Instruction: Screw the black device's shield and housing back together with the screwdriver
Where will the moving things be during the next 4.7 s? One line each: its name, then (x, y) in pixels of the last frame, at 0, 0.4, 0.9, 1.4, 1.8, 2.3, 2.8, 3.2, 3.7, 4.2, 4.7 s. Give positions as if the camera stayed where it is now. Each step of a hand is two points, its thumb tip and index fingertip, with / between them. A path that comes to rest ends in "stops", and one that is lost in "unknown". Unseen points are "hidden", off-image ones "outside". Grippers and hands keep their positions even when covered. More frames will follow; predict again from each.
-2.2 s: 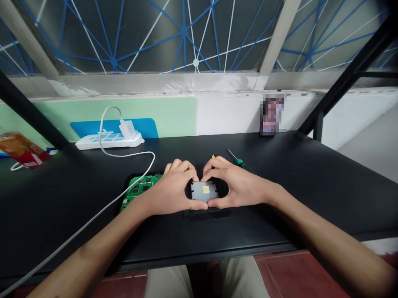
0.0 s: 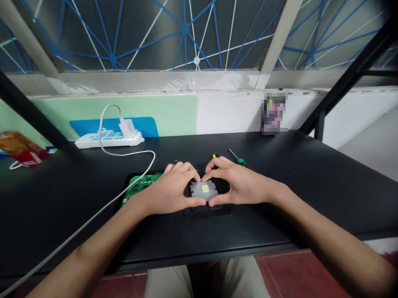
black and yellow screwdriver: (216, 157) (216, 157) (221, 169) (223, 161) (229, 151) (234, 140) (227, 143) (224, 146) (221, 148) (231, 142) (240, 145)
left hand: (204, 202)/(201, 186) (207, 213)/(201, 187) (199, 233)/(201, 186) (198, 232)/(201, 184) (197, 232)/(201, 184) (197, 233)/(201, 184) (198, 231)/(201, 184) (199, 232)/(201, 184) (199, 232)/(202, 183) (197, 231)/(202, 183) (196, 230)/(199, 183)
right hand: (211, 206)/(202, 183) (223, 153)/(224, 148) (213, 162)/(214, 153) (216, 153)/(212, 143) (225, 145)/(226, 129) (232, 140)/(243, 124) (228, 144)/(243, 132) (226, 146)/(240, 134) (223, 148)/(236, 136) (233, 140)/(246, 129) (241, 135)/(249, 124)

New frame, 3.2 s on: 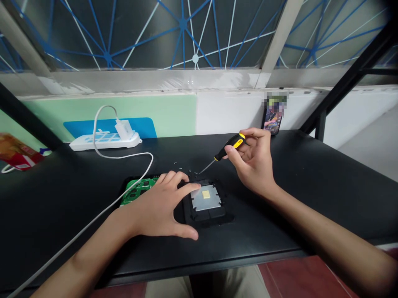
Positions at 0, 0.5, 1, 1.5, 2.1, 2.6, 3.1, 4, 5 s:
black and yellow screwdriver: (225, 151) (222, 153) (232, 147) (242, 149) (238, 149) stops
left hand: (198, 239)/(201, 187) (199, 239)/(202, 187) (197, 238)/(201, 187) (195, 236)/(199, 187) (196, 236)/(200, 187) (195, 237)/(199, 186) (214, 232)/(208, 187) (219, 218)/(215, 190) (219, 218)/(214, 190)
right hand: (227, 149)/(241, 136) (224, 151)/(237, 138) (234, 142)/(247, 131) (242, 137)/(250, 125) (238, 139)/(247, 128) (238, 140)/(247, 128) (236, 142)/(245, 128) stops

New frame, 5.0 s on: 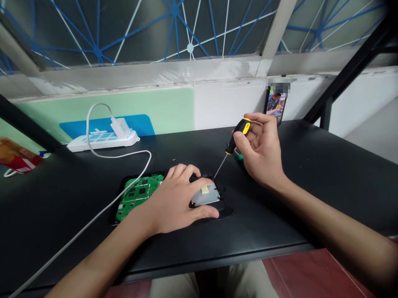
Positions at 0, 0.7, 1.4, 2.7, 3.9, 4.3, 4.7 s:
black and yellow screwdriver: (234, 142) (233, 142) (234, 142) (233, 144) (224, 148) (224, 148) (215, 149)
left hand: (219, 214)/(214, 186) (220, 214)/(213, 185) (220, 213)/(213, 186) (219, 213)/(214, 186) (216, 214)/(208, 181) (205, 234)/(203, 179) (204, 236)/(202, 180)
right hand: (234, 134)/(244, 120) (234, 134)/(244, 120) (235, 131)/(246, 121) (232, 133)/(242, 123) (230, 149)/(229, 116) (210, 148)/(223, 122) (215, 148)/(219, 119)

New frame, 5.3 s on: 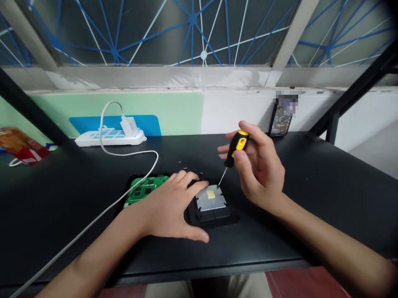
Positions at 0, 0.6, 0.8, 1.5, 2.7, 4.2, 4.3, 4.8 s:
black and yellow screwdriver: (232, 156) (234, 155) (241, 162) (241, 161) (243, 162) (236, 157) stops
right hand: (235, 156)/(241, 124) (235, 156)/(244, 126) (225, 162)/(242, 138) (233, 158)/(242, 132) (229, 159)/(242, 136) (243, 152)/(249, 118) (236, 152)/(244, 121) (239, 154)/(243, 123)

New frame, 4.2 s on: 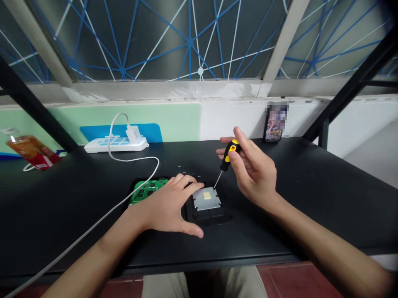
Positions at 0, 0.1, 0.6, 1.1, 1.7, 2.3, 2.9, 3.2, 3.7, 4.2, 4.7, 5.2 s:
black and yellow screwdriver: (226, 161) (227, 161) (227, 161) (227, 163) (230, 160) (218, 158) (221, 156) (234, 154) (248, 168) stops
left hand: (204, 240)/(206, 186) (204, 240)/(207, 186) (205, 239)/(207, 186) (206, 239)/(207, 187) (205, 240)/(207, 187) (204, 241)/(207, 188) (206, 241)/(207, 189) (205, 240)/(207, 188) (210, 241)/(212, 194) (212, 244)/(215, 206) (217, 245)/(219, 204) (218, 240)/(218, 202)
right hand: (233, 157)/(235, 129) (227, 157)/(231, 131) (230, 159)/(231, 132) (220, 159)/(225, 141) (230, 156)/(236, 134) (220, 159)/(225, 146) (224, 157)/(230, 144) (240, 148)/(248, 134) (252, 154)/(256, 142) (250, 157)/(253, 142) (248, 159)/(252, 144) (251, 156)/(253, 138)

